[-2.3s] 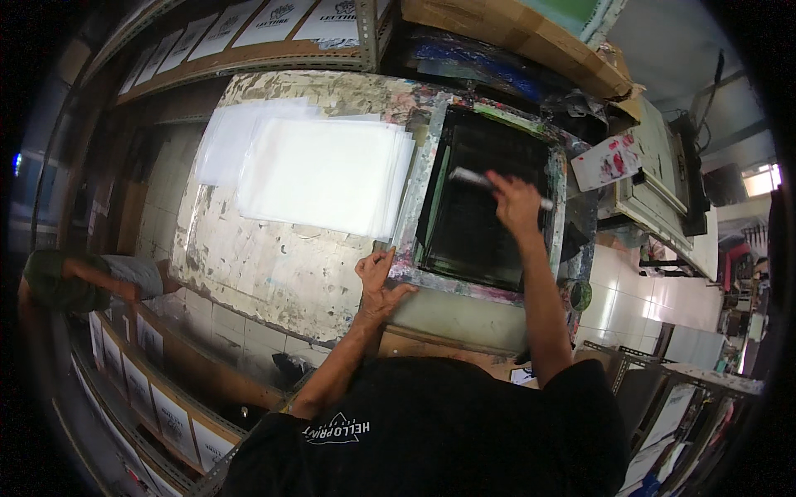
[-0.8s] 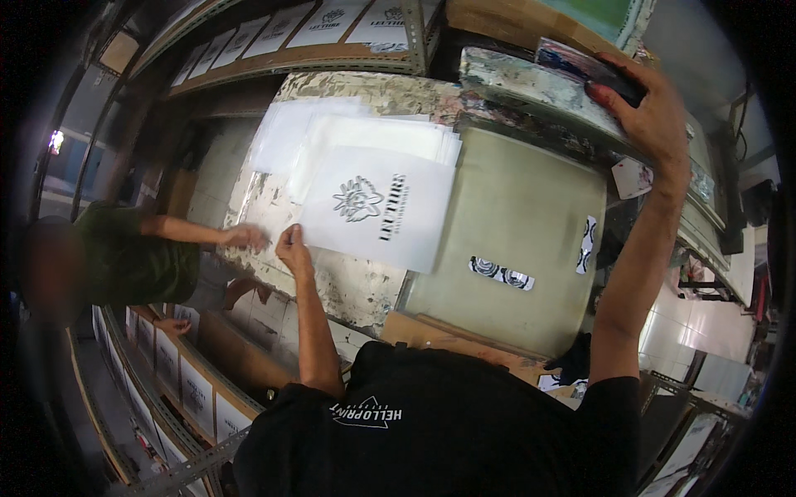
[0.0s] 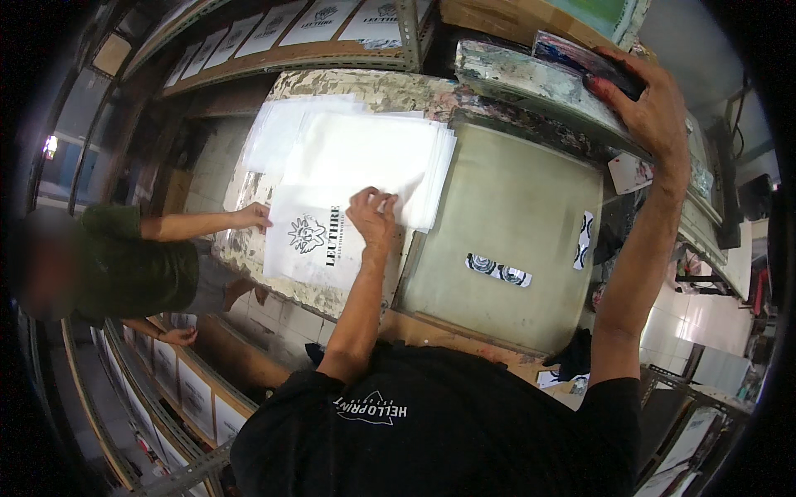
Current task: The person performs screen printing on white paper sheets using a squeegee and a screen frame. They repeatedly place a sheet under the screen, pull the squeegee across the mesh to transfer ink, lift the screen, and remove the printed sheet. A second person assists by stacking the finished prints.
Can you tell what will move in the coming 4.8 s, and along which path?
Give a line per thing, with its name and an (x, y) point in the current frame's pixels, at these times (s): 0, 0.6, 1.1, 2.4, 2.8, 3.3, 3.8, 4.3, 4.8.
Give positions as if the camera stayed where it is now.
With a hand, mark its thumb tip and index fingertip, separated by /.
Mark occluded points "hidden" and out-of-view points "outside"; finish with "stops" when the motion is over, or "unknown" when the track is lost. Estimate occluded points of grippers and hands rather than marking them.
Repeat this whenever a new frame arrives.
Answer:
ink-stained squeegee: (582, 60) (580, 61) (582, 61) (513, 253) (537, 169) (543, 161) (556, 217) (578, 72) (590, 68)
screen printing frame: (556, 92) (552, 89) (559, 91) (523, 197) (519, 200) (522, 196) (550, 189) (578, 113) (568, 103)
white paper sheet: (371, 168) (380, 168) (505, 200) hidden hidden hidden (505, 258) (525, 221) (369, 189)
left hand: (393, 199)/(387, 197) (428, 205)/(428, 197) (513, 238)/(520, 211) (450, 278)/(433, 239) (447, 283)/(433, 246) (450, 281)/(432, 243) (452, 218)/(426, 188) (453, 226)/(446, 224) (302, 213)/(306, 212)
right hand: (588, 80)/(600, 50) (589, 83)/(598, 49) (584, 81)/(603, 56) (505, 260)/(505, 229) (534, 180)/(535, 148) (538, 165)/(531, 145) (528, 234)/(544, 192) (568, 86)/(588, 54) (591, 84)/(604, 56)

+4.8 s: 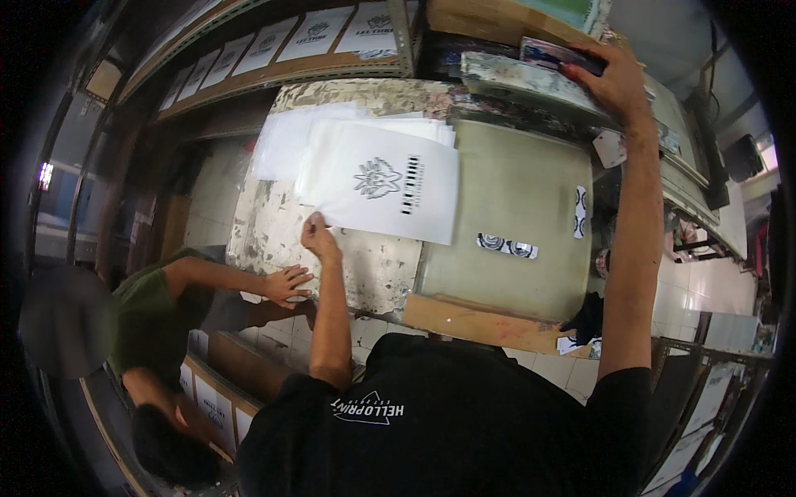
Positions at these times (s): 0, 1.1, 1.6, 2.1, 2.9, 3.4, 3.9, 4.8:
ink-stained squeegee: (562, 56) (553, 49) (546, 49) (537, 138) (515, 232) (529, 134) (528, 171) (549, 54)
screen printing frame: (547, 87) (541, 78) (552, 82) (551, 82) (517, 181) (514, 182) (517, 179) (556, 92)
white paper sheet: (383, 181) (371, 197) (371, 197) (371, 197) (371, 197) (371, 197) hidden hidden
white paper sheet: hidden (391, 162) (503, 181) (510, 196) hidden hidden hidden (511, 194)
left hand: (315, 215)/(319, 214) (427, 184)/(422, 182) (524, 219)/(530, 199) (537, 242)/(543, 221) (463, 260)/(440, 222) (463, 266)/(443, 228) (465, 262)/(439, 230) (447, 213)/(442, 213)
right hand: (564, 69)/(573, 45) (559, 63)/(569, 39) (552, 55)/(566, 41) (556, 56)/(568, 41) (511, 240)/(506, 209) (526, 144)/(520, 116) (526, 175)/(515, 158) (552, 63)/(563, 43)

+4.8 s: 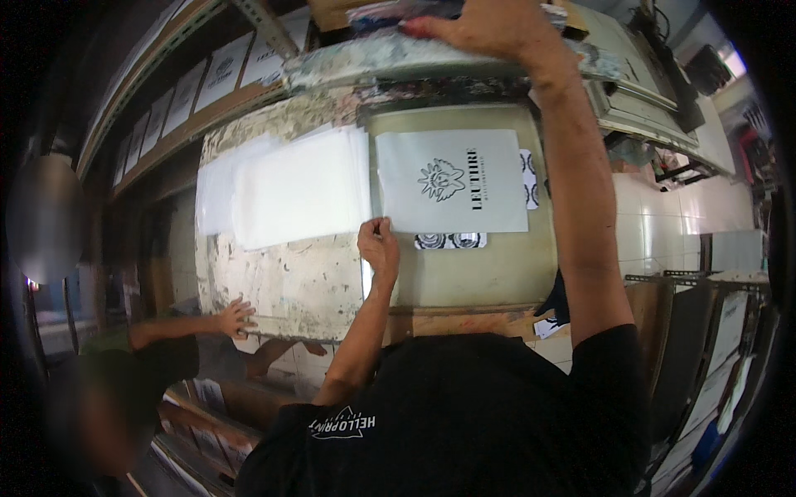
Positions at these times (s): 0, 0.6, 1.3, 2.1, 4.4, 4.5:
ink-stained squeegee: (410, 16) (423, 6) (417, 4) hidden (472, 206) (470, 215)
screen printing frame: (435, 60) (412, 53) (408, 46) (424, 49) (446, 158) (447, 157)
white paper sheet: (450, 180) (288, 233) (185, 397) stops
white paper sheet: (302, 189) (302, 189) (302, 190) (445, 177) hidden hidden
left hand: (385, 219)/(380, 220) (251, 284)/(253, 283) (329, 210)/(327, 210) (482, 218)/(486, 196) (413, 262)/(374, 240) (411, 257)/(372, 237)
right hand: (413, 26)/outside (433, 16)/outside (432, 14)/outside (413, 20)/outside (469, 192)/(452, 173) (465, 221)/(450, 195)

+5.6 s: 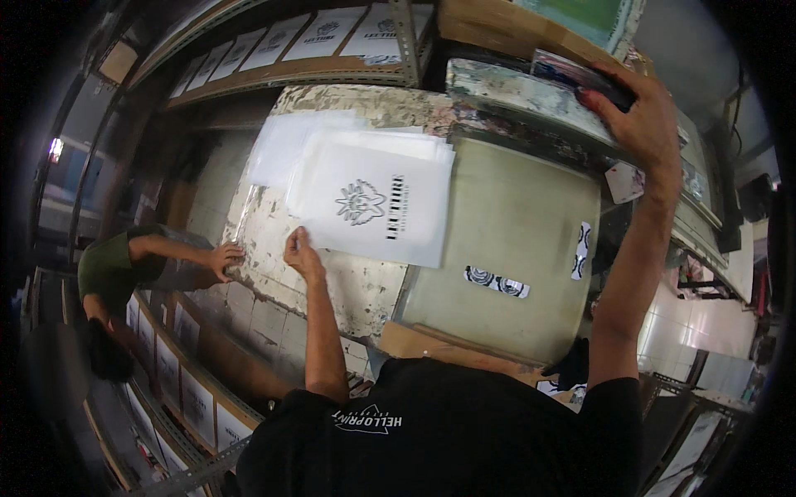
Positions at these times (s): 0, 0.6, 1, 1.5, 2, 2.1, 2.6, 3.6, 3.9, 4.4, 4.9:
ink-stained squeegee: (580, 76) (579, 79) (577, 75) (576, 76) (574, 78) (580, 80) (537, 233) (536, 132) (537, 169) (550, 212) (573, 71)
screen printing frame: (547, 106) (548, 107) (549, 105) (562, 112) (559, 114) (564, 116) (535, 200) (512, 216) (519, 213) (544, 191) (563, 112)
white paper sheet: (376, 201) (309, 242) (309, 242) (309, 242) (309, 242) (309, 242) (309, 242) (309, 242) (309, 242) hidden hidden
white paper sheet: hidden (369, 179) (383, 181) (504, 217) (509, 228) (511, 229) hidden hidden hidden (498, 261) (518, 228)
left hand: (300, 229)/(303, 228) (399, 220)/(391, 214) (425, 213)/(422, 209) (514, 252)/(523, 230) (522, 270)/(531, 247) (523, 271)/(533, 248) (473, 262)/(441, 217) (454, 299)/(434, 257) (455, 298)/(431, 259) (459, 232)/(419, 190) (448, 237)/(444, 239)
right hand: (583, 94)/(596, 66) (585, 95)/(595, 69) (582, 93)/(596, 66) (578, 91)/(596, 70) (579, 93)/(595, 72) (582, 96)/(599, 74) (539, 243)/(543, 213) (539, 139)/(535, 117) (534, 172)/(525, 153) (539, 246)/(551, 196) (577, 87)/(590, 62)

